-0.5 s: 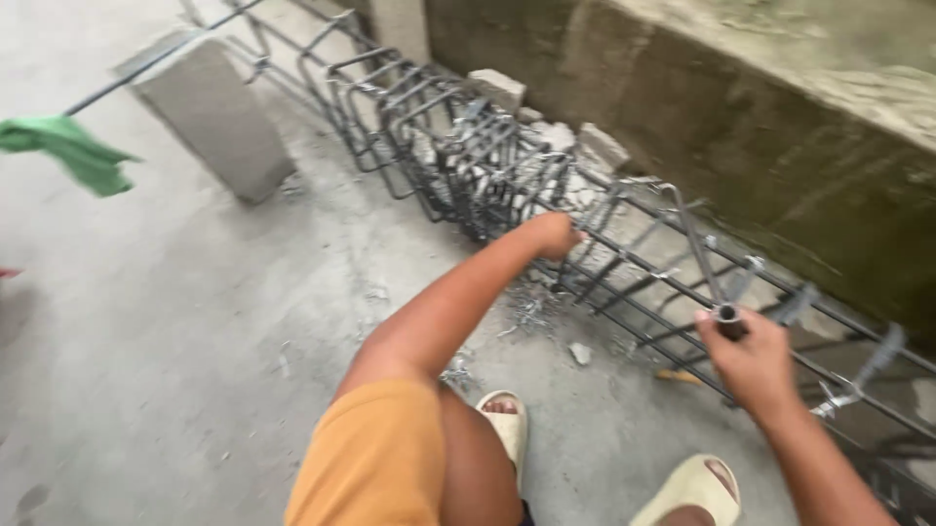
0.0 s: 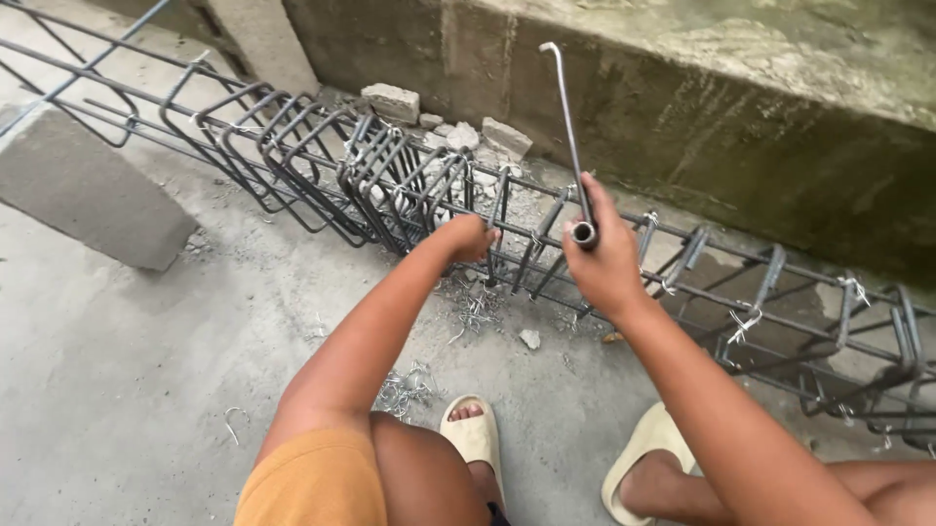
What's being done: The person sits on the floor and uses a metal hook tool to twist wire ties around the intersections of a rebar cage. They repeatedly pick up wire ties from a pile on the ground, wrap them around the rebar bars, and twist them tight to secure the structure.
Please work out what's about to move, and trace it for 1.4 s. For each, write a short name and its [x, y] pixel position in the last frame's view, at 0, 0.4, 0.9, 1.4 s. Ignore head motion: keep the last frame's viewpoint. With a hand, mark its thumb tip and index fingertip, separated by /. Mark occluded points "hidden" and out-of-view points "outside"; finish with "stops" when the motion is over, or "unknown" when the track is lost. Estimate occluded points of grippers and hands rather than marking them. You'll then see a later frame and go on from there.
metal hook tool: [570, 143] [568, 166] [560, 200] [566, 208]
right hand: [564, 230]/[579, 174] [567, 238]/[569, 190] [572, 262]/[569, 215] [590, 261]/[587, 214]

